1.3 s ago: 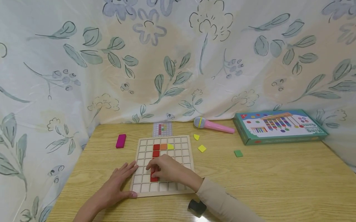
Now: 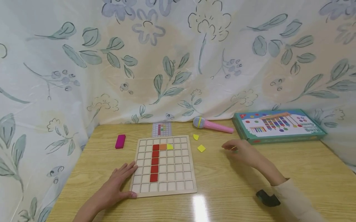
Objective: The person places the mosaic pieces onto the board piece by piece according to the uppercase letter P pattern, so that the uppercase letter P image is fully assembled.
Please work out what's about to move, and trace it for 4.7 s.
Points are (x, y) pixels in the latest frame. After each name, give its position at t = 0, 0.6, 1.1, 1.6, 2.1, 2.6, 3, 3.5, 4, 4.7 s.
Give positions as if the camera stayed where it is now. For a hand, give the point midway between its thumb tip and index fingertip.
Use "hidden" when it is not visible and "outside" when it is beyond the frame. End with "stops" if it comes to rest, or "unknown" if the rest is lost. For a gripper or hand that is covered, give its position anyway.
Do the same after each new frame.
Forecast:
green square tile: hidden (240, 154) (224, 158) (194, 156) (170, 160) (163, 160) stops
right hand: (226, 151) (239, 155) (223, 155) (194, 153) (167, 159) (160, 159) (160, 158) (191, 138) (197, 136) (198, 137)

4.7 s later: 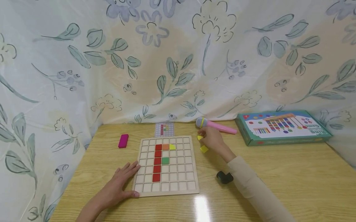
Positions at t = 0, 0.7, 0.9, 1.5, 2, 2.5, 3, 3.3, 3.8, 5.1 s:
yellow quarter-circle tile: (200, 138) (191, 142) (183, 149) (172, 160) stops
yellow square tile: (204, 149) (204, 149) (204, 149) (204, 149) (204, 149) (204, 149) (203, 149) (204, 149) (200, 149) (172, 153)
right hand: (201, 137) (191, 141) (184, 147) (172, 157) (170, 158) (179, 153) (204, 150) (206, 151) (200, 147) (171, 151)

